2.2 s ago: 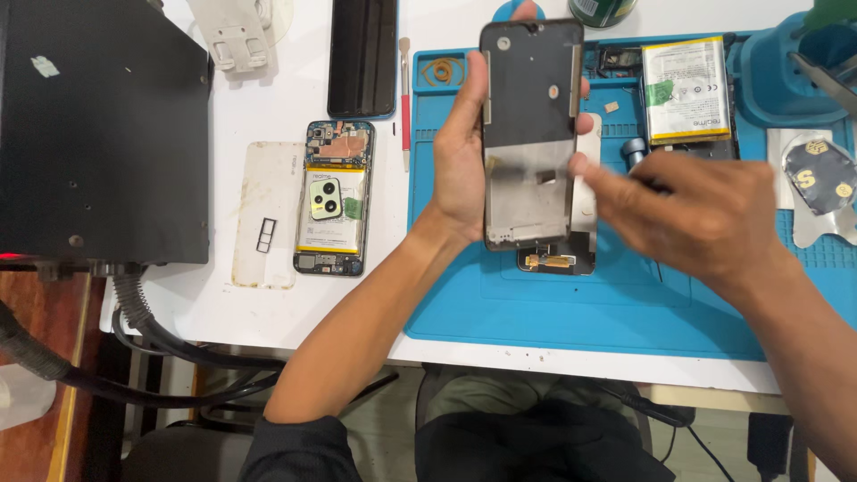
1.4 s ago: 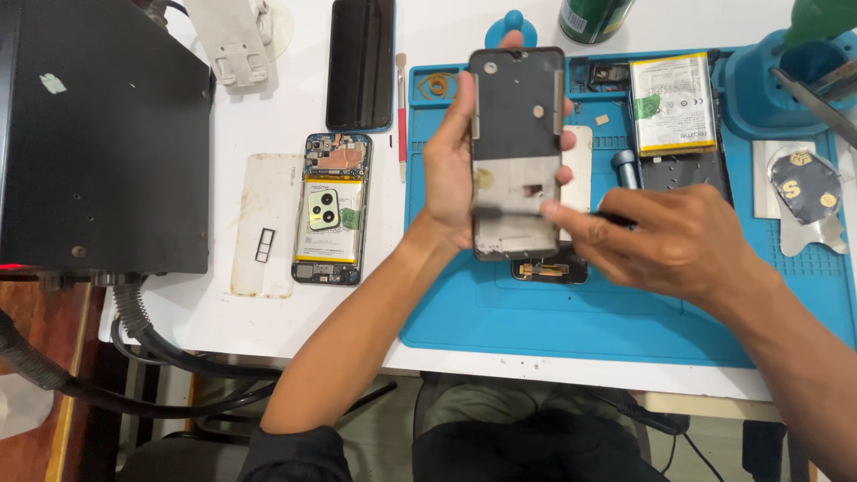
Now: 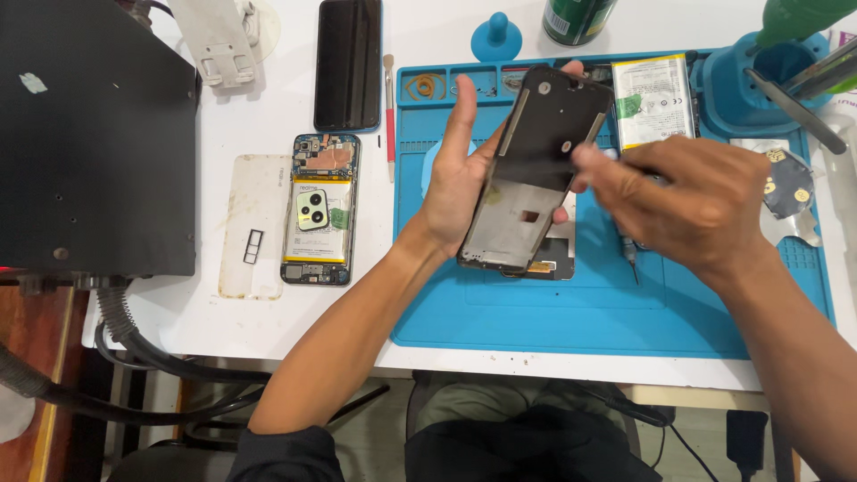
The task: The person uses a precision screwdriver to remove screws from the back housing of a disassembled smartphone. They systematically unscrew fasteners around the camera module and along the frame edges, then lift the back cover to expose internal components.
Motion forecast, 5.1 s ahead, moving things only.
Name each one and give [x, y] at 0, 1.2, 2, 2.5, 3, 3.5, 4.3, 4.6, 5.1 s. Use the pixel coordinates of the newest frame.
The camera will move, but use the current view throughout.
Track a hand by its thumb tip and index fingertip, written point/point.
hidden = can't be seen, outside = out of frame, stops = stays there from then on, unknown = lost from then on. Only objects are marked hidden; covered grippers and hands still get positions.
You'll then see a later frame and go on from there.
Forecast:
black and silver phone frame: [534, 169] [495, 148] [495, 147] [504, 149] [533, 177] [547, 195] [564, 207] stops
black cleaning brush: [629, 169] [630, 176] [537, 127] stops
blue precision screwdriver: [627, 244] [627, 244] [627, 244] [626, 208] hidden [683, 166] [759, 120] [790, 120] [770, 101]
left hand: [455, 85]/[569, 80] [429, 59]/[531, 71] [418, 64]/[536, 81] [424, 72]/[541, 77] [485, 91]/[553, 57] [517, 105]/[590, 85] [540, 123]/[603, 167] [550, 124]/[611, 173] [550, 129]/[608, 176]
right hand: [592, 173]/[579, 159] [613, 183]/[627, 170] [601, 224]/[635, 210] [597, 224]/[615, 221] [640, 128]/[675, 97] [558, 135]/[608, 133] [616, 90]/[628, 129] [604, 104]/[632, 125] [621, 89]/[634, 129]

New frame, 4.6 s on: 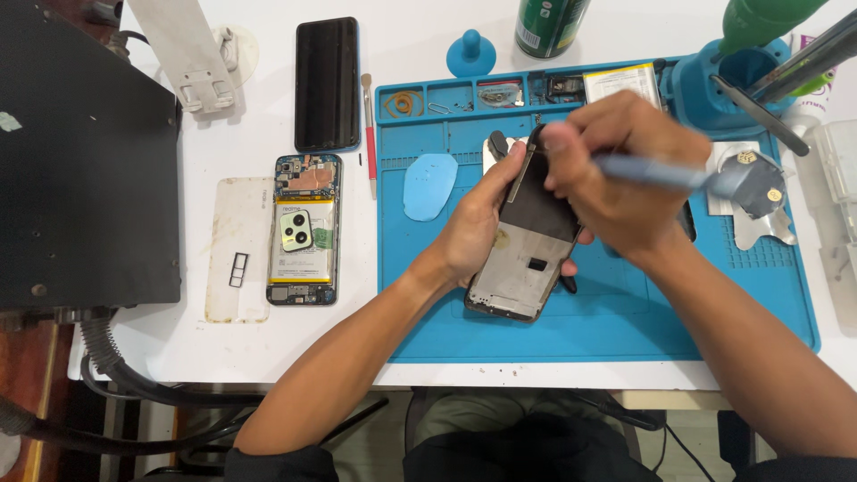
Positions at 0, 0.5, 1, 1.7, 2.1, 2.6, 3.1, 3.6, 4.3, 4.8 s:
blue precision screwdriver: [643, 170] [642, 146] [632, 155] [628, 181] [641, 161] [627, 168] [660, 164] [653, 174] [620, 201] [649, 175]
left hand: [511, 142]/[574, 185] [513, 146]/[572, 188] [517, 150]/[577, 188] [519, 148]/[585, 192] [518, 150]/[580, 190] [515, 150]/[578, 188] [518, 151]/[589, 188] [517, 152]/[586, 190] [514, 152]/[561, 198] [515, 151]/[569, 190]
right hand: [556, 123]/[585, 141] [573, 108]/[590, 144] [571, 111]/[586, 155] [573, 124]/[578, 160] [588, 112]/[593, 153] [581, 121]/[587, 157] [619, 105]/[617, 135] [612, 112]/[611, 141] [567, 146]/[570, 180] [601, 116]/[597, 157]

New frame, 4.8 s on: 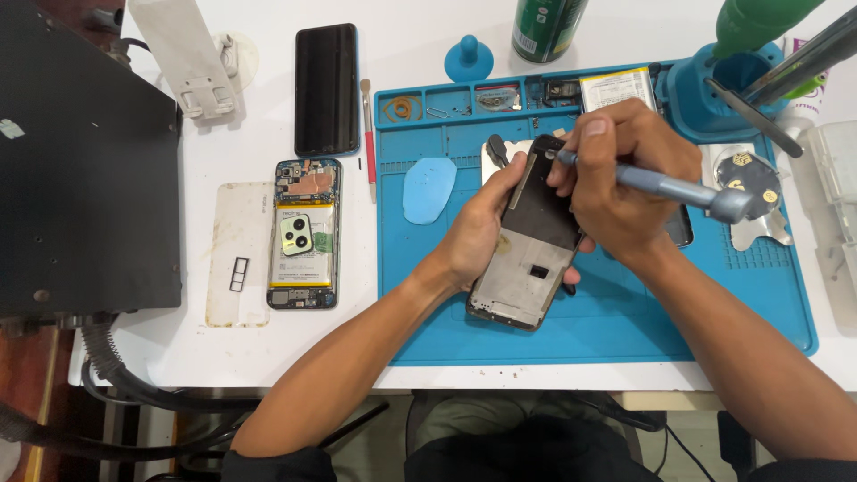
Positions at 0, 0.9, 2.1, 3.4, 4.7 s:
blue precision screwdriver: [640, 179] [638, 170] [646, 160] [639, 180] [671, 184]
left hand: [513, 154]/[567, 192] [512, 157]/[559, 201] [512, 159]/[564, 197] [515, 155]/[546, 203] [524, 167]/[571, 189]
right hand: [597, 120]/[594, 160] [578, 135]/[596, 158] [589, 123]/[606, 146] [576, 136]/[585, 152] [631, 128]/[638, 145]

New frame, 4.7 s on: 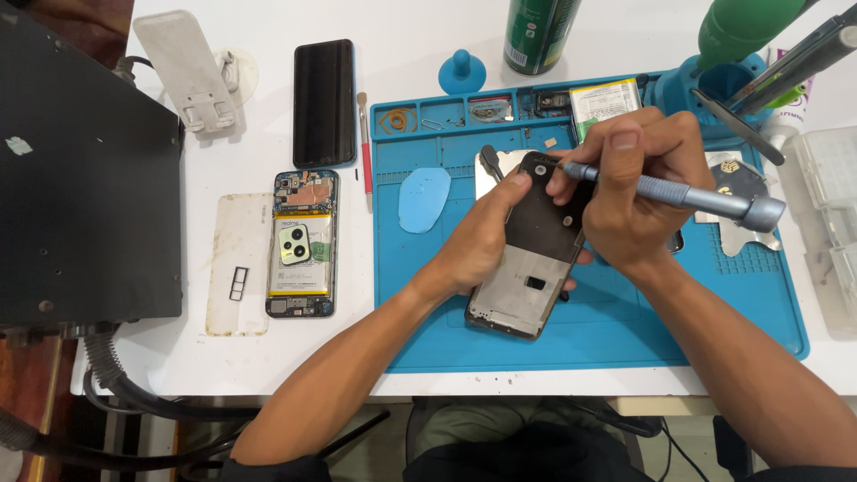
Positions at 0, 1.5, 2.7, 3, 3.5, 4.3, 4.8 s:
blue precision screwdriver: [662, 190] [632, 207] [649, 187] [650, 188] [638, 200] [635, 206] [649, 208]
left hand: [518, 174]/[565, 195] [466, 153]/[558, 171] [491, 160]/[564, 184] [494, 158]/[568, 180] [497, 158]/[565, 177] [494, 160]/[565, 182] [496, 164]/[566, 175]
right hand: [621, 135]/[629, 152] [576, 158]/[568, 179] [588, 133]/[585, 162] [594, 128]/[594, 159] [580, 137]/[586, 169] [582, 151]/[575, 167] [595, 148]/[597, 172]

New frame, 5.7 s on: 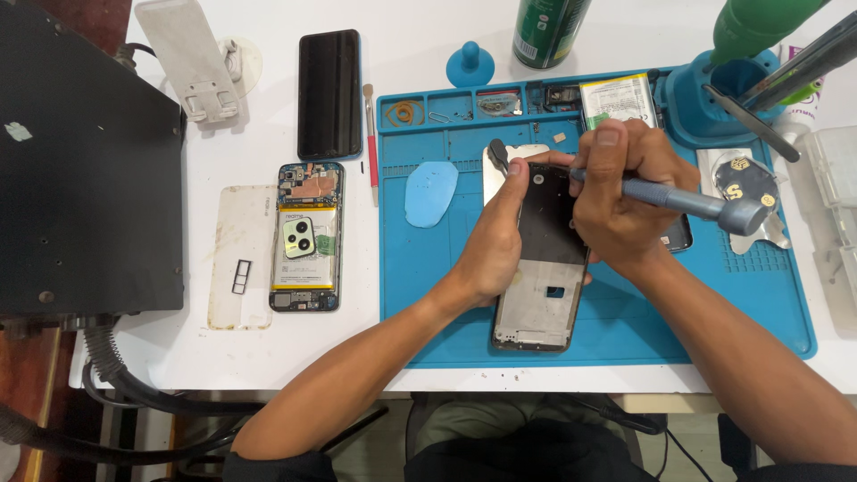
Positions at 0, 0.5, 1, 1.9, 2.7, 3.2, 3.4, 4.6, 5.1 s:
blue precision screwdriver: [659, 195] [656, 195] [644, 194] [663, 179] [634, 194] [669, 168] [645, 183] [649, 179] [655, 176]
left hand: [511, 157]/[580, 167] [510, 158]/[577, 169] [514, 155]/[574, 183] [512, 159]/[578, 173] [518, 162]/[567, 182] [513, 167]/[577, 175] [519, 157]/[588, 183] [510, 161]/[581, 173] [515, 165]/[578, 190]
right hand: [602, 129]/[608, 163] [598, 134]/[604, 168] [587, 138]/[586, 167] [602, 122]/[599, 161] [578, 141]/[578, 162] [603, 113]/[604, 150] [585, 136]/[584, 161] [582, 130]/[579, 165] [592, 127]/[589, 162]

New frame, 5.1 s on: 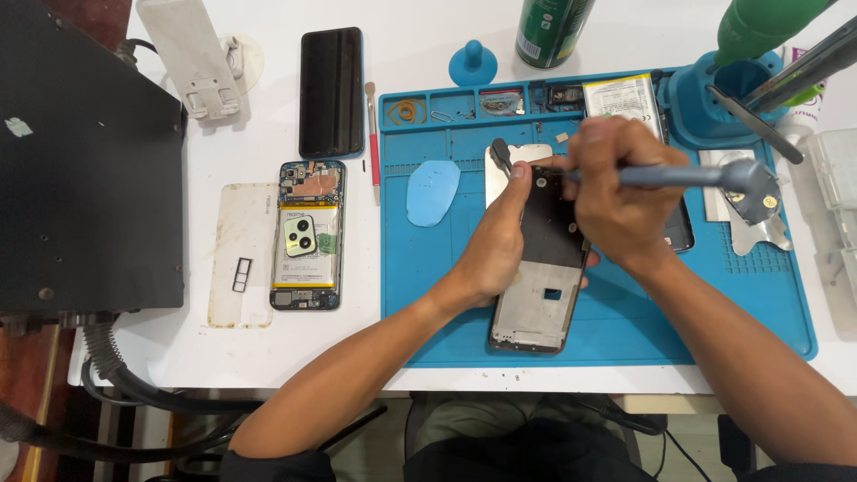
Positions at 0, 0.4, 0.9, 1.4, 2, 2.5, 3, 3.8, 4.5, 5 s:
blue precision screwdriver: [653, 177] [672, 170] [636, 190] [654, 186] [661, 187] [655, 187] [676, 183] [689, 190] [683, 205] [649, 208]
left hand: [515, 166]/[577, 190] [512, 168]/[575, 179] [509, 158]/[574, 199] [512, 160]/[576, 187] [504, 159]/[575, 173] [512, 155]/[576, 184] [534, 196]/[568, 167] [549, 176]/[567, 164] [518, 167]/[562, 168] [524, 180]/[563, 168]
right hand: [591, 128]/[588, 163] [603, 119]/[599, 167] [580, 140]/[570, 161] [592, 135]/[588, 162] [603, 128]/[592, 161] [596, 128]/[593, 162] [627, 131]/[617, 161] [634, 135]/[621, 165] [630, 153]/[619, 172] [591, 150]/[578, 167]

